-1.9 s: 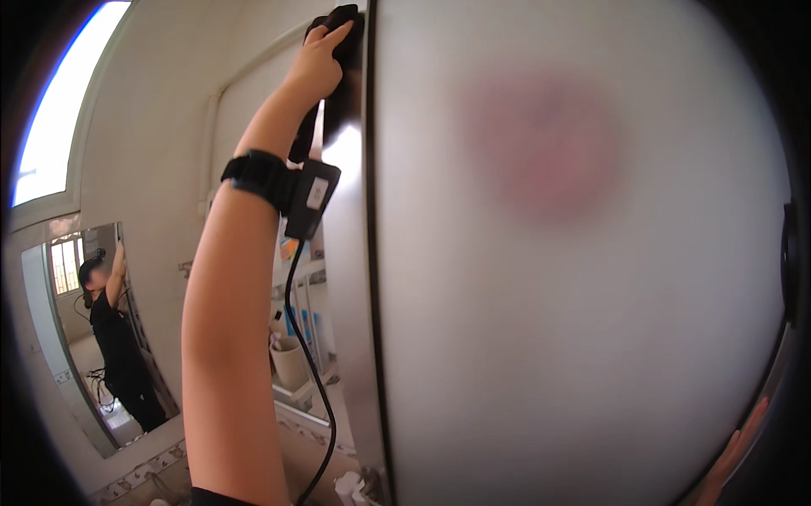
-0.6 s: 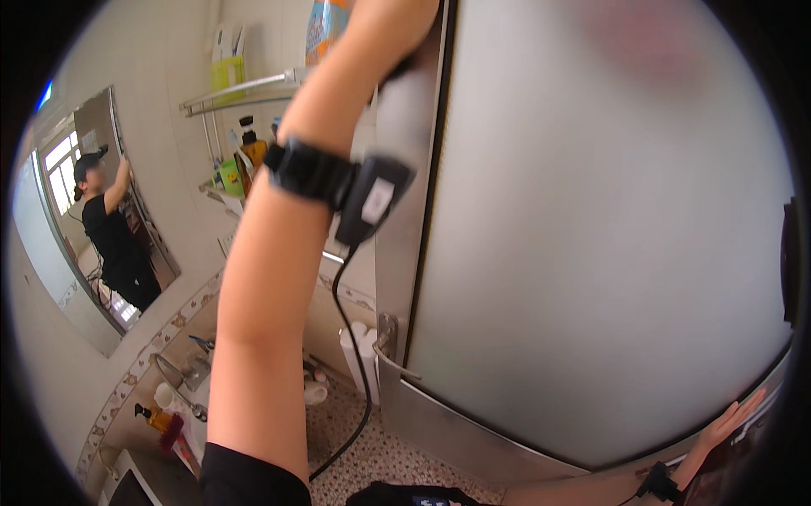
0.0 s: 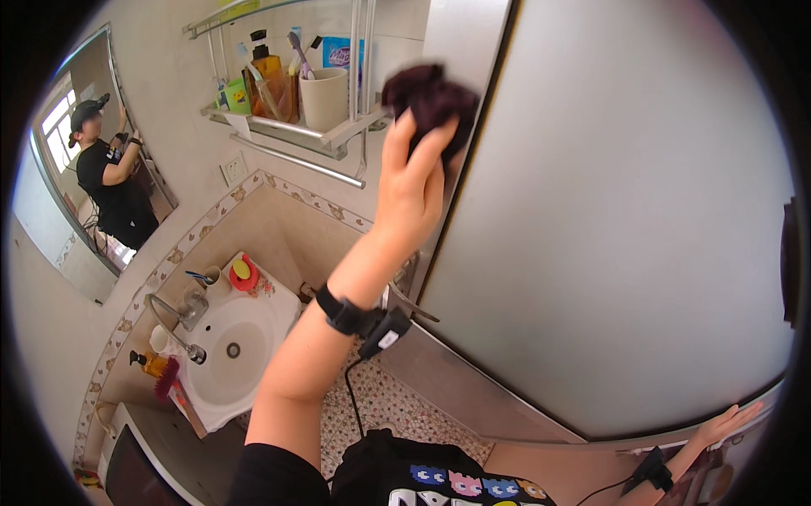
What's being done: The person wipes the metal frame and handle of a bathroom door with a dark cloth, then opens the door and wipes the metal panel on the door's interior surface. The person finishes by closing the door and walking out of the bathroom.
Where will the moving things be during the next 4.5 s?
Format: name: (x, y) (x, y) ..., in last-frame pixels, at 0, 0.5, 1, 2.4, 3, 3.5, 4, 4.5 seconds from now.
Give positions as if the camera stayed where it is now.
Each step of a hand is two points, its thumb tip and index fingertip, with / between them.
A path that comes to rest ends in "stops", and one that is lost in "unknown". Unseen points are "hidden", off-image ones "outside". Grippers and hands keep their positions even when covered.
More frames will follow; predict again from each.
dark purple cloth: (428, 104) (414, 179) (427, 162) (388, 213) (321, 244) (282, 302) (287, 318) (279, 366)
metal-framed frosted glass door: (608, 221) (608, 221) (608, 221) (608, 221) (608, 221) (602, 281) (603, 359) (639, 402)
left hand: (433, 153)/(450, 123) (415, 216)/(431, 193) (412, 208)/(442, 194) (399, 262)/(413, 219) (331, 280)/(333, 240) (300, 333)/(294, 305) (302, 369)/(318, 353) (290, 409)/(309, 410)

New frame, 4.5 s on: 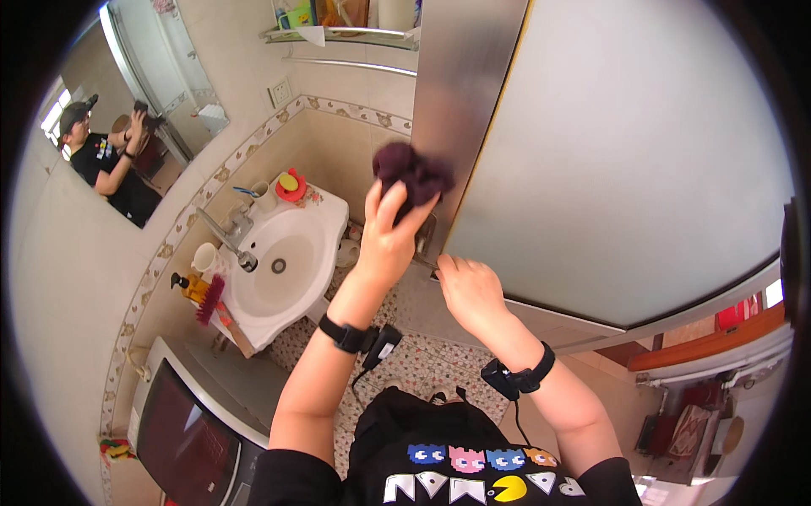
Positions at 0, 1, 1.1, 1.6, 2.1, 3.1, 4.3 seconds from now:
dark purple cloth: (412, 173) (435, 125) (432, 156) (388, 212) (401, 233) (398, 259) (383, 268)
metal-framed frosted glass door: (615, 164) (615, 193) (615, 198) (608, 200) (583, 205) (546, 224) (555, 237)
left hand: (409, 216)/(436, 196) (416, 181)/(443, 170) (418, 206)/(438, 198) (383, 242)/(403, 218) (399, 267)/(413, 243) (399, 283)/(408, 263) (391, 292)/(398, 268)
right hand: (443, 276)/(447, 270) (443, 281)/(449, 280) (444, 281)/(451, 280) (446, 267)/(456, 269) (451, 274)/(458, 274) (454, 281)/(460, 279) (456, 286)/(462, 285)

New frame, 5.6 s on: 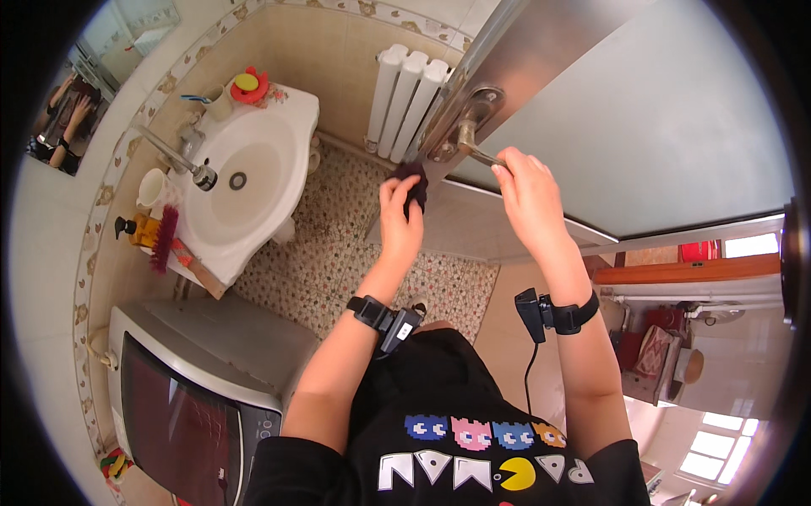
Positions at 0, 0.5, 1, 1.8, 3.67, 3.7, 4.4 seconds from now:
dark purple cloth: (411, 182) (416, 171) (398, 145) (410, 153) (457, 70) (451, 77) (465, 57)
metal-framed frosted glass door: (634, 133) (624, 129) (621, 131) (628, 130) (670, 122) (671, 120) (704, 116)
left hand: (412, 202)/(417, 179) (421, 191)/(416, 163) (397, 173)/(406, 146) (399, 168)/(414, 145) (447, 121)/(479, 80) (441, 127)/(472, 86) (457, 116)/(485, 67)
right hand: (497, 168)/(504, 167) (497, 165)/(504, 164) (503, 175)/(507, 172) (507, 187)/(508, 183) (507, 208)/(508, 201) (507, 209)/(507, 202) (500, 208)/(504, 200)

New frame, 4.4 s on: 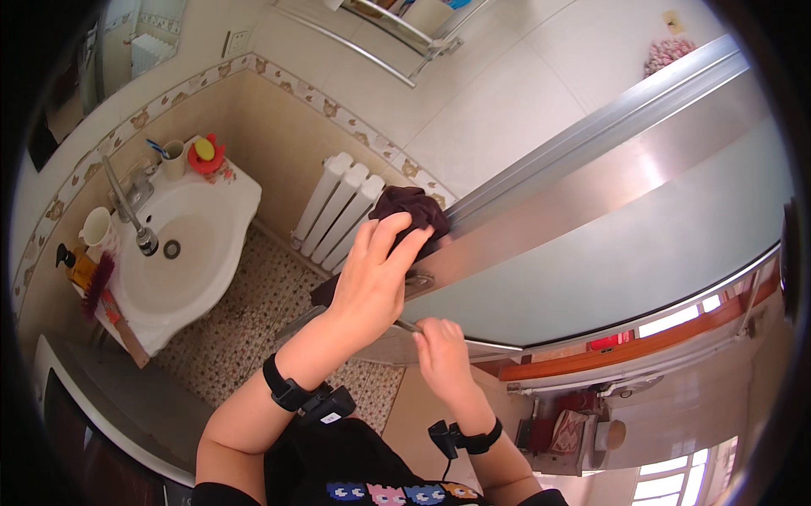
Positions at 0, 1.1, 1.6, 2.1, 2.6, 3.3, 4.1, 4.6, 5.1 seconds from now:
dark purple cloth: (411, 215) (540, 111) (572, 99) (441, 229) (503, 217) (717, 123) (416, 252) (379, 255) (424, 222)
metal-framed frosted glass door: (608, 253) (648, 229) (647, 229) (648, 256) (655, 265) (663, 257) (625, 268) stops
left hand: (392, 265)/(426, 229) (488, 152)/(559, 120) (526, 130)/(588, 113) (412, 277)/(447, 246) (452, 266)/(510, 233) (663, 131)/(709, 127) (392, 289)/(425, 266) (363, 297)/(392, 274) (417, 291)/(447, 250)
right hand: (416, 336)/(419, 330) (406, 325)/(409, 321) (409, 329)/(412, 324) (418, 347)/(420, 342) (416, 362)/(419, 357) (414, 361)/(416, 356) (420, 355)/(421, 349) stops

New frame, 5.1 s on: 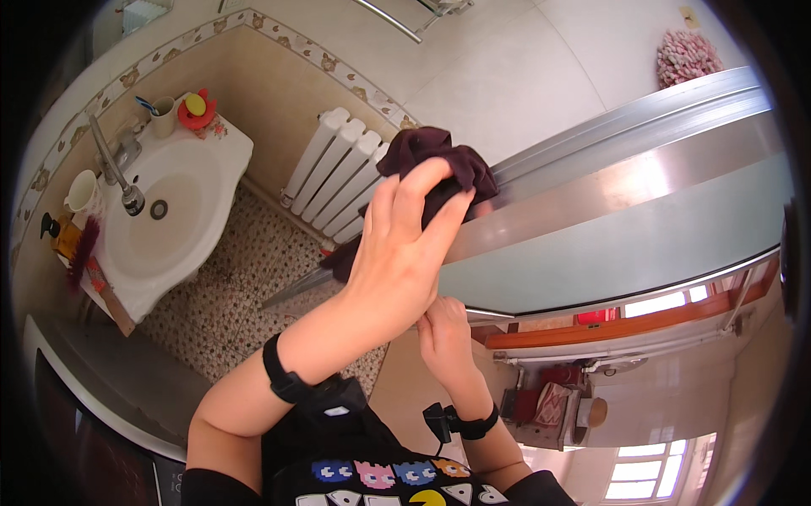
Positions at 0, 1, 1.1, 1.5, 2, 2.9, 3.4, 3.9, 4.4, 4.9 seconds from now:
dark purple cloth: (433, 167) (331, 175) (300, 177) (355, 212) (374, 238) (365, 244) (326, 269) (365, 240) (310, 263) (348, 275)
metal-framed frosted glass door: (627, 240) (610, 234) (604, 235) (589, 249) (591, 257) (542, 267) (541, 260) (529, 263) (525, 256) (530, 246)
left hand: (421, 241)/(458, 197) (321, 225)/(348, 191) (294, 218)/(312, 183) (342, 257)/(367, 226) (345, 264)/(367, 241) (364, 270)/(373, 251) (332, 280)/(330, 269) (371, 266)/(377, 245) (318, 278)/(320, 266) (362, 310)/(363, 285)
right hand: (417, 314)/(419, 306) (418, 302)/(419, 296) (419, 305)/(421, 299) (422, 325)/(422, 316) (427, 334)/(426, 326) (431, 343)/(428, 333) (432, 339)/(429, 331) (432, 345)/(429, 337) (432, 339)/(429, 333) (436, 334)/(433, 326)

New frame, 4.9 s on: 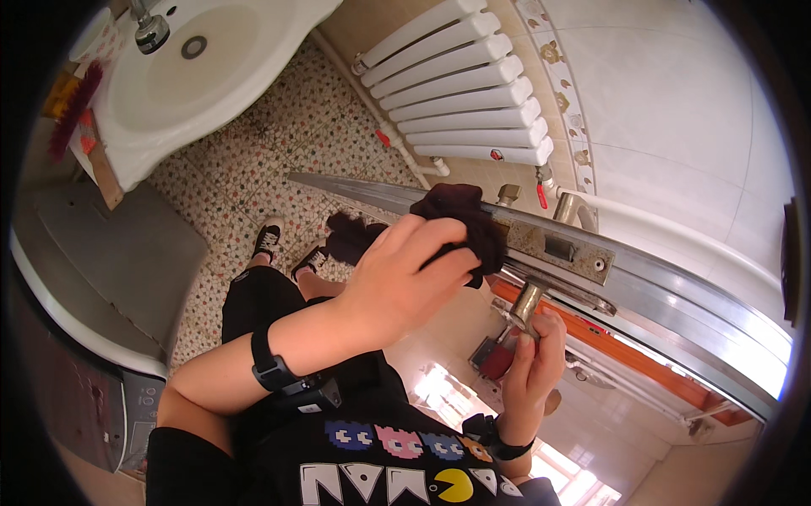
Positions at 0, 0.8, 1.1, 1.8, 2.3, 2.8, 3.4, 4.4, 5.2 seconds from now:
dark purple cloth: (459, 225) (497, 234) (542, 258) (471, 235) (436, 222) (401, 211) (417, 210) (411, 189) (399, 199)
left hand: (455, 280)/(479, 256) (495, 315)/(537, 284) (529, 332)/(576, 299) (482, 289)/(522, 256) (452, 285)/(476, 241) (419, 266)/(437, 225) (409, 240)/(423, 216) (401, 208)/(420, 185) (388, 223)/(409, 208)

